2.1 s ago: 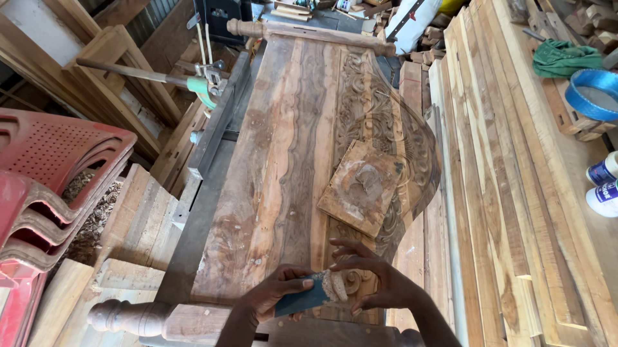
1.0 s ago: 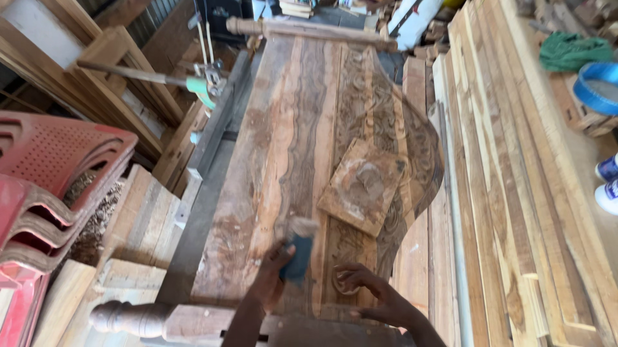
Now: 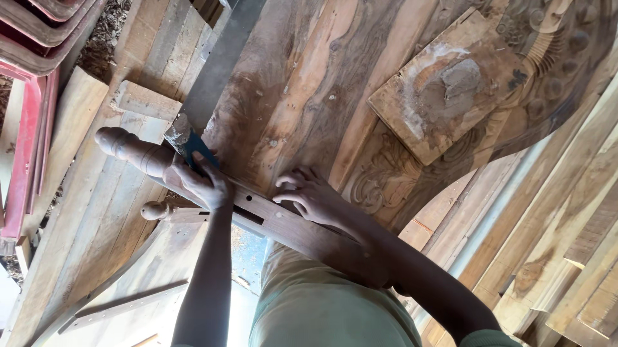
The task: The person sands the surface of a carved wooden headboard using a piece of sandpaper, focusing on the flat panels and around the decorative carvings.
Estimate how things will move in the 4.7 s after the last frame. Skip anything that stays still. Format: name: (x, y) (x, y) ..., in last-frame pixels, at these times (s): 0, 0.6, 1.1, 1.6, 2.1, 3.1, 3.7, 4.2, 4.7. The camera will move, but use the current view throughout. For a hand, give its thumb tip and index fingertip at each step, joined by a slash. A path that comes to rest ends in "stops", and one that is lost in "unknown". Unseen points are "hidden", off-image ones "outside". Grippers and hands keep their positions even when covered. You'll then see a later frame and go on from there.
blue putty scraper: (193, 146) (196, 142) (196, 141) (196, 146) (195, 147) (139, 149) (159, 150) (153, 146) (151, 142)
left hand: (195, 153)/(185, 147) (201, 150)/(190, 143) (202, 150)/(190, 142) (199, 153)/(190, 147) (200, 153)/(192, 147) (149, 154)/(135, 151) (165, 153)/(152, 155) (162, 155)/(137, 156) (159, 150)/(133, 148)
right hand: (293, 206)/(277, 200) (297, 200)/(269, 200) (316, 213)/(292, 214) (323, 222)/(306, 209) (327, 242)/(318, 223) (220, 168)/(205, 165) (266, 191)/(241, 186) (274, 188)/(246, 195) (295, 207)/(279, 207)

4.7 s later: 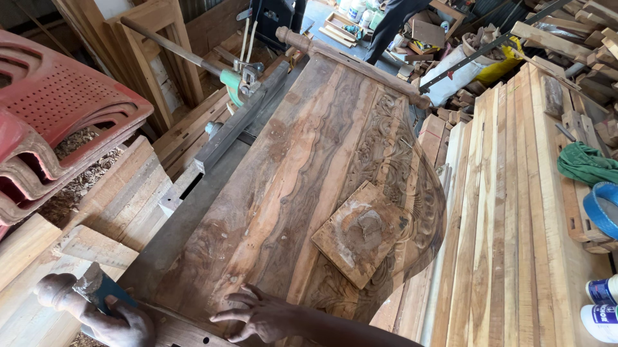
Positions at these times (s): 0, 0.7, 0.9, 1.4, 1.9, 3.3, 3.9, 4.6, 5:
blue putty scraper: (105, 291) (103, 289) (102, 289) (208, 279) (332, 300) (342, 251) (329, 248) stops
left hand: (110, 299)/(80, 300) (107, 296)/(95, 298) (107, 297)/(93, 297) (210, 285)/(207, 276) (334, 290)/(339, 282) (349, 249)/(348, 230) (191, 266)/(182, 256) (167, 277)/(154, 271) (167, 277)/(154, 270)
right hand: (253, 346)/outside outside outside (325, 342)/(327, 321) (378, 322)/(386, 299) outside outside outside outside

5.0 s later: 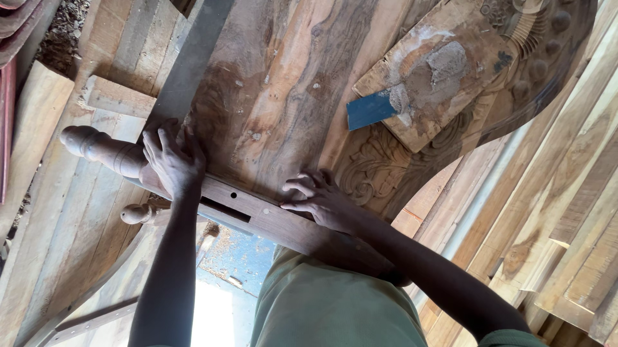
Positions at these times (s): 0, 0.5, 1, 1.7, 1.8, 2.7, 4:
right hand: (305, 210)/(283, 208) (329, 219)/(301, 217) (351, 215)/(326, 208) (338, 227)/(316, 216) (338, 227)/(316, 216) (331, 234)/(313, 216) (326, 216)/(302, 215)

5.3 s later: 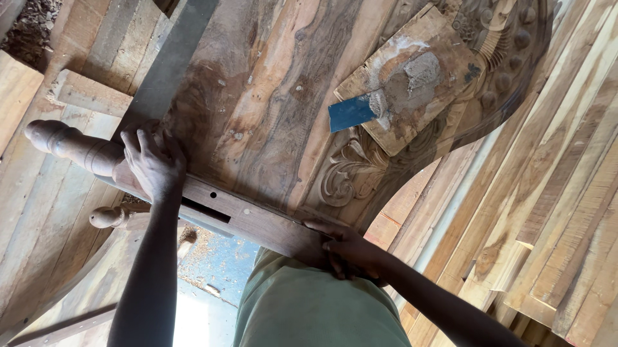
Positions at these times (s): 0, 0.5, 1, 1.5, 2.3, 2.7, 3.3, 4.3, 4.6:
left hand: (167, 134)/(152, 126) (168, 133)/(153, 137) (293, 133)/(286, 117) (353, 133)/(356, 109) (209, 133)/(188, 116) (186, 148)/(168, 139) (182, 150)/(168, 144) stops
right hand: (327, 248)/(309, 224) (374, 204)/(362, 190) (401, 129)/(396, 97) (394, 140)/(385, 112) (330, 222)/(309, 213) (320, 221)/(302, 215) (311, 224)/(294, 216) (352, 229)/(326, 231) (350, 230)/(329, 218)

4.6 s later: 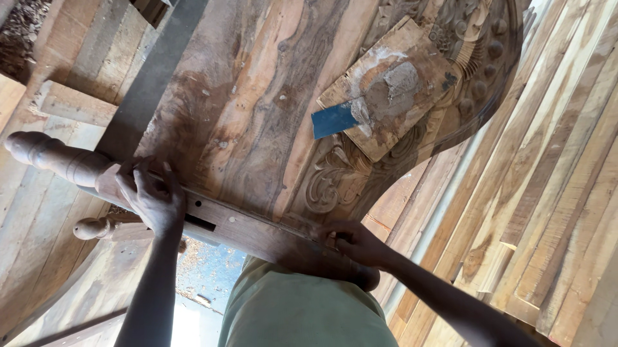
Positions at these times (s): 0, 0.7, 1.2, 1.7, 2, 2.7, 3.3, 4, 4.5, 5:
right hand: (336, 242)/(316, 231) (329, 247)/(317, 235) (315, 238)/(303, 233) (318, 250)/(303, 237) (342, 259)/(320, 246) (360, 260)/(338, 241) (354, 235)/(339, 228) (297, 230)/(279, 225) (351, 248)/(325, 244) (366, 261)/(349, 253)

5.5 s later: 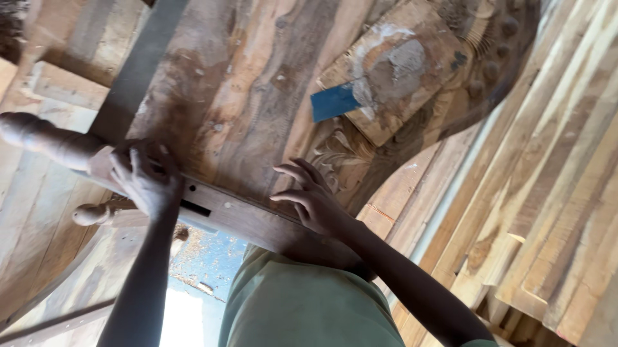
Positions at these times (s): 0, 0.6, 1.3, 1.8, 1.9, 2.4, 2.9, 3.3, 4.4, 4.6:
right hand: (296, 199)/(273, 200) (234, 186)/(209, 186) (301, 212)/(279, 215) (346, 236)/(326, 233) (349, 241)/(333, 236) (385, 235)/(365, 221) (363, 236)/(339, 234) (375, 246)/(355, 228) (354, 243)/(334, 233) (364, 235)/(337, 233)

